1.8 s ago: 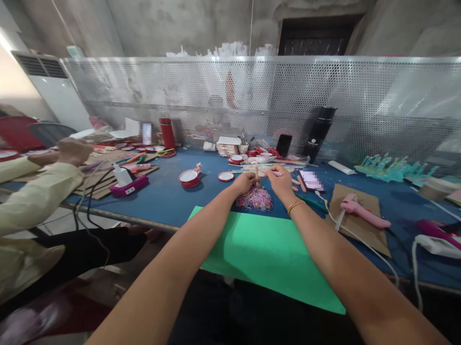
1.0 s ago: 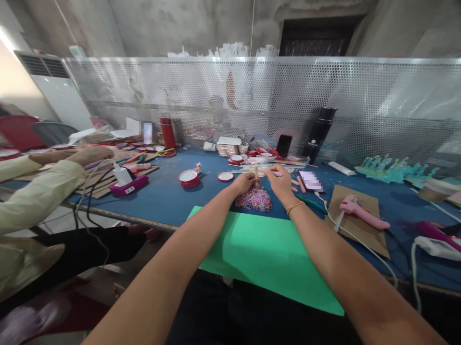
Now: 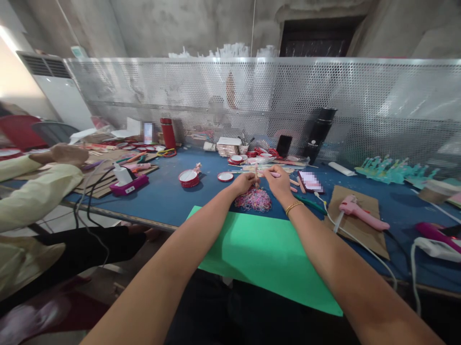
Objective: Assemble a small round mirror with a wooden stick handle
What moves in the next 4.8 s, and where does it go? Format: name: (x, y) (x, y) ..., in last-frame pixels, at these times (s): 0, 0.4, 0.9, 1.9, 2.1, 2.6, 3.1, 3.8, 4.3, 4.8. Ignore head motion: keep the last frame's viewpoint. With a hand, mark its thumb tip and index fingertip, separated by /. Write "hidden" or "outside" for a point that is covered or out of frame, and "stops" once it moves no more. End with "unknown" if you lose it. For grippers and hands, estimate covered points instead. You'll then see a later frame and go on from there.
small wooden stick handle: (256, 176) (257, 176) (257, 177) (257, 176) (257, 176) (257, 176) (257, 177) (255, 176) (245, 171) (251, 175)
left hand: (260, 180)/(259, 183) (260, 180)/(260, 183) (260, 180)/(260, 183) (261, 180)/(260, 183) (261, 180)/(259, 183) (260, 180)/(259, 184) (261, 180)/(259, 184) (260, 177)/(259, 182) (249, 168)/(249, 172) (256, 174)/(255, 178)

